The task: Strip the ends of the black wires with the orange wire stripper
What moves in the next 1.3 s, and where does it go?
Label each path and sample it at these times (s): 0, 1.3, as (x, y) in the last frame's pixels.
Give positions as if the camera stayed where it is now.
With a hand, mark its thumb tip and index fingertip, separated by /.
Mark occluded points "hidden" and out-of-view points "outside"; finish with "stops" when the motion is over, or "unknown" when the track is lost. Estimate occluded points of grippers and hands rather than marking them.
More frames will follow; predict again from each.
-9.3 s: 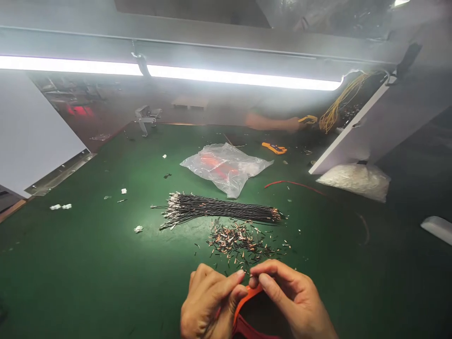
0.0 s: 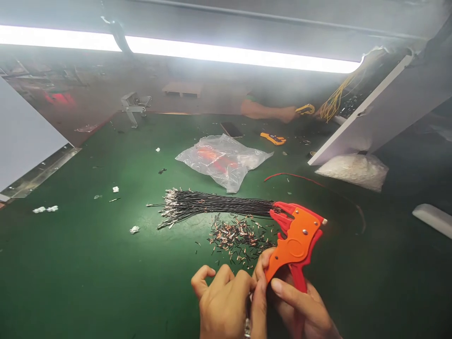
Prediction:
black wire with metal terminal: (249, 306) (242, 268)
left hand: (246, 278)/(253, 303) (253, 269)/(260, 292)

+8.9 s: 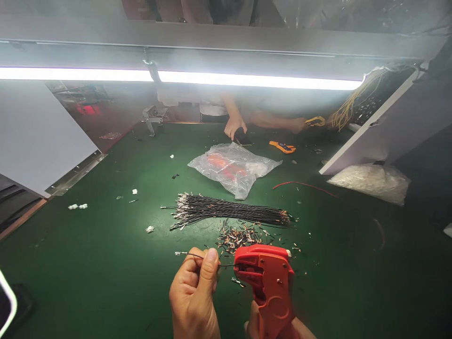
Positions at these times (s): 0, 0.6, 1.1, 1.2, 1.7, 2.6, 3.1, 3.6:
orange and red wire stripper: hidden hidden hidden (294, 253) (331, 252) (316, 254) (304, 263) (305, 244)
black wire with metal terminal: (208, 261) (208, 259) (213, 259) (220, 261) (253, 278) (260, 302) (262, 312) hidden
left hand: (216, 248)/(212, 275) (215, 252)/(212, 273) (224, 251)/(221, 266) (235, 254)/(231, 264) (269, 277)/(265, 272) (276, 296)/(283, 293) (274, 295)/(282, 291) (270, 292)/(283, 300)

